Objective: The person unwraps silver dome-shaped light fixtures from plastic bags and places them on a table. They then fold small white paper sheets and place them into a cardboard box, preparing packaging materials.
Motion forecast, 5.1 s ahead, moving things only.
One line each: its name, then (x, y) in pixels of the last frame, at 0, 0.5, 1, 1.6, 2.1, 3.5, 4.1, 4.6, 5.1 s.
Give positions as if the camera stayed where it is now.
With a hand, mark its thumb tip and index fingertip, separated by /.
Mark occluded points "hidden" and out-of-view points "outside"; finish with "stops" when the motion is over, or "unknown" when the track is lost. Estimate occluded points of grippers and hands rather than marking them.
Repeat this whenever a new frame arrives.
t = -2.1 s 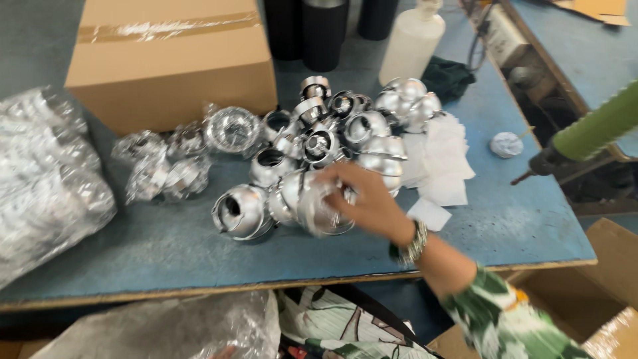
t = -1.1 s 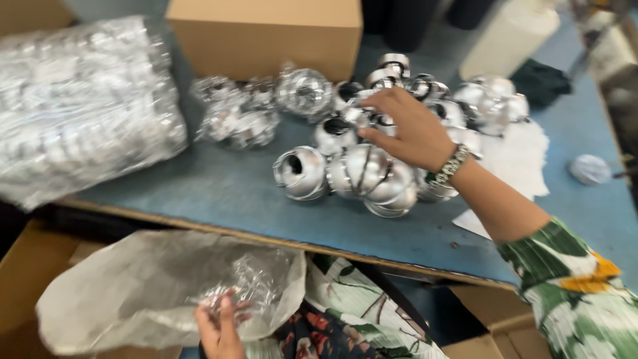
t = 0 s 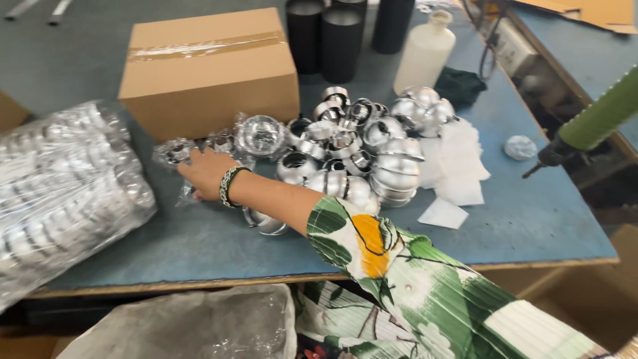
ribbed chrome ring fitting: (195, 183) (279, 313) (303, 331) outside (302, 355) (289, 343) (305, 326) (304, 331) (308, 345)
clear plastic wrapper: (191, 187) (279, 312) (301, 329) outside (303, 353) (285, 340) (304, 322) (304, 324) (307, 335)
left hand: (259, 328)/(239, 320) (297, 328)/(286, 312) (322, 336)/(317, 320) outside/(305, 345) (308, 354)/(297, 344) (289, 343)/(275, 334) (311, 332)/(293, 323) (307, 344)/(292, 320) (309, 348)/(292, 330)
right hand: (195, 197)/(187, 171) (297, 306)/(284, 302) (305, 330)/(289, 321) outside/(291, 342) outside/(301, 345) (299, 315)/(292, 311) (309, 292)/(304, 309) (307, 291)/(296, 306) (303, 296)/(302, 308)

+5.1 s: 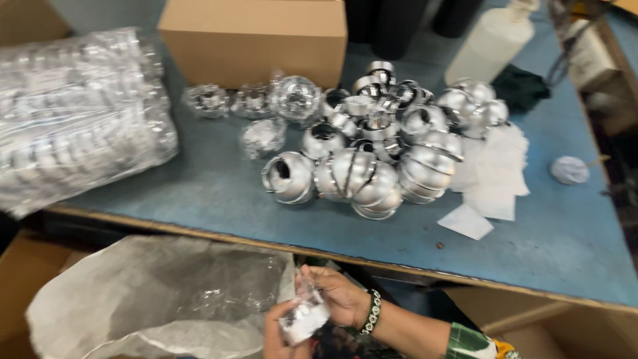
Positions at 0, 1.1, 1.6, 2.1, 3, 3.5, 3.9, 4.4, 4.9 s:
ribbed chrome ring fitting: (305, 318) (275, 321) (293, 277) (404, 104) hidden hidden hidden hidden hidden
silver dome fixture: (296, 98) (296, 98) (296, 98) (296, 98) (260, 64) (277, 288) (260, 309) (280, 312) (278, 313)
clear plastic wrapper: (305, 307) (277, 300) (238, 298) (228, 297) hidden hidden hidden hidden hidden
clear plastic wrapper: (296, 98) (296, 98) (296, 98) (296, 98) (257, 62) (277, 288) (260, 309) (280, 312) (278, 313)
left hand: (304, 319)/(291, 299) (276, 323)/(263, 294) (222, 328)/(216, 312) (210, 329)/(176, 322) (209, 342)/(208, 331) (268, 353)/(218, 292) (265, 341)/(250, 290) (295, 325)/(280, 304) (288, 328)/(272, 305)
right hand: (309, 270)/(305, 281) (297, 320)/(290, 301) (319, 282)/(312, 265) (393, 117)/(404, 95) (278, 78)/(280, 70) (302, 265)/(297, 263) (281, 273)/(269, 280) (294, 322)/(284, 290) (292, 322)/(280, 292)

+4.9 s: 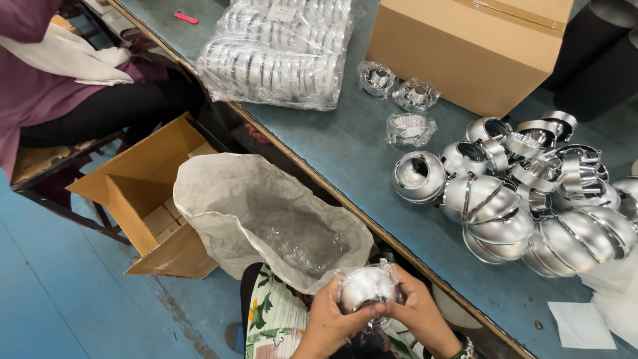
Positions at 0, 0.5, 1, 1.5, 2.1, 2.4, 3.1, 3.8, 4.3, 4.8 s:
silver dome fixture: (370, 290) (385, 291) (388, 283) (390, 270) (375, 287) (381, 277) (354, 281) (248, 235) (379, 291) outside
clear plastic wrapper: (370, 290) (383, 289) (387, 284) (381, 281) (378, 284) (382, 280) (342, 294) (341, 240) (333, 247) hidden
left hand: (379, 308)/(367, 280) (378, 321)/(386, 297) (369, 286)/(372, 267) (368, 283)/(362, 275) (360, 278)/(358, 252) (377, 301)/(360, 259) (337, 289)/(338, 259) (241, 246)/(222, 225) (368, 290)/(362, 260) (380, 229)/(371, 200)
right hand: (376, 306)/(370, 274) (414, 280)/(399, 259) (417, 269)/(404, 252) (394, 281)/(410, 251) (385, 276)/(378, 261) (406, 276)/(391, 272) (379, 276)/(374, 277) (349, 274)/(350, 258) (374, 320)/(388, 265) outside

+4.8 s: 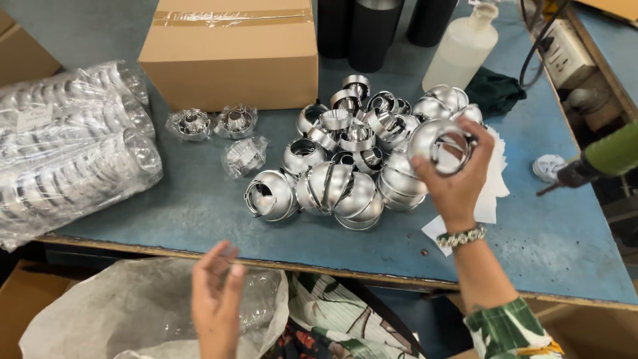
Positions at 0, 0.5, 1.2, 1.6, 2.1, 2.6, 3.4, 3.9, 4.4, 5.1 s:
silver dome fixture: (440, 149) (405, 142) stops
ribbed chrome ring fitting: (245, 157) (245, 157) (191, 181) (265, 263) (302, 322) (336, 310) (299, 297) (305, 280) (294, 289) (302, 302)
clear plastic wrapper: (245, 157) (245, 157) (190, 177) (263, 259) (301, 323) (334, 312) (297, 299) (300, 279) (290, 289) (293, 304)
left hand: (239, 265)/(221, 243) (226, 181)/(197, 163) (182, 198)/(183, 198) (247, 288)/(252, 271) (290, 339)/(294, 318) (321, 333)/(320, 325) (273, 342)/(249, 317) (312, 320)/(273, 291) (280, 305)/(264, 279) (297, 311)/(293, 292)
right hand: (412, 161)/(463, 126) (413, 153)/(466, 116) (311, 269)/(308, 258) (298, 281)/(283, 254) (311, 324)/(286, 297) (340, 299)/(320, 282) (314, 289)/(303, 270) (313, 283)/(304, 277) (306, 295)/(298, 275) (283, 334)/(267, 290)

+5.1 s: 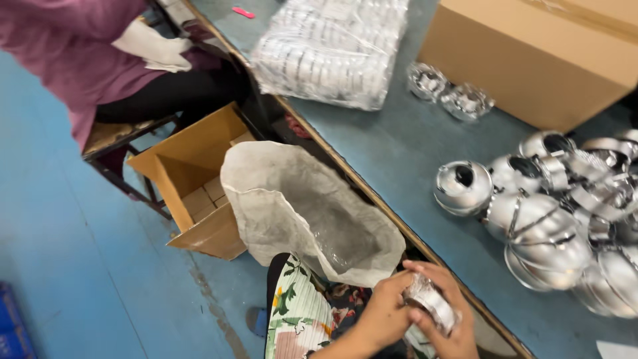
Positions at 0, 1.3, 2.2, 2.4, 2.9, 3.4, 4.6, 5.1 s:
ribbed chrome ring fitting: (431, 302) (389, 294) (485, 302) (461, 290) (546, 269) (519, 118) (497, 137) (497, 137)
ribbed chrome ring fitting: (467, 102) (467, 102) (467, 102) (467, 102) (467, 102) (467, 102) (455, 105) (445, 196)
clear plastic wrapper: (427, 297) (391, 284) (348, 248) (333, 225) (331, 234) hidden hidden hidden
clear plastic wrapper: (467, 102) (467, 102) (467, 102) (467, 102) (467, 102) (467, 102) (455, 105) (449, 197)
left hand: (421, 304)/(427, 287) (370, 260)/(376, 267) (339, 248)/(340, 247) (317, 238)/(314, 230) (343, 254)/(340, 241) (346, 282)/(346, 268) (340, 282)/(343, 273) (360, 270)/(352, 238)
right hand: (408, 313)/(417, 267) (393, 313)/(404, 261) (492, 295)/(490, 281) (487, 294)/(471, 266) (609, 275)/(560, 240) (501, 127)/(518, 103) (465, 110)/(465, 97) (489, 196)/(486, 183)

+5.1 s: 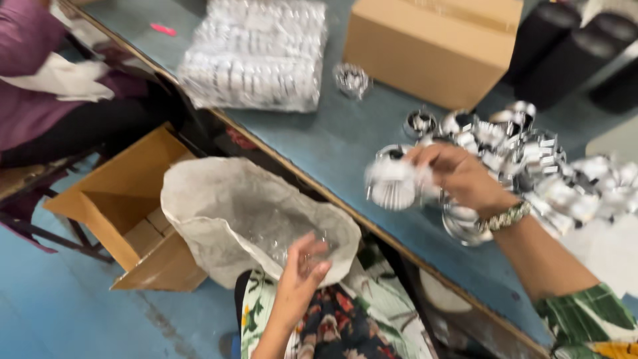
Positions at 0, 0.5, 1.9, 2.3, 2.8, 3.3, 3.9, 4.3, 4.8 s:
ribbed chrome ring fitting: (394, 183) (378, 255) (362, 275) (347, 270) (390, 260) (432, 121) (423, 121) (417, 120) (411, 120)
ribbed chrome ring fitting: (352, 80) (352, 80) (352, 80) (352, 80) (352, 80) (352, 80) (360, 79) (373, 98) (362, 194)
clear plastic wrapper: (398, 183) (378, 253) (369, 260) (346, 269) (346, 243) (283, 232) stops
left hand: (327, 267)/(315, 237) (379, 261)/(375, 246) (357, 268)/(362, 255) (342, 264)/(343, 256) (331, 257)/(333, 246) (310, 274)/(295, 243) (311, 286)/(304, 264) (313, 289)/(309, 269) (329, 270)/(315, 228)
right hand: (431, 178)/(427, 166) (378, 266)/(376, 239) (383, 243)/(381, 243) (368, 272)/(369, 258) (402, 265)/(396, 262) (425, 158)/(455, 110) (365, 106)/(361, 64) (382, 112)/(384, 100) (398, 190)/(394, 187)

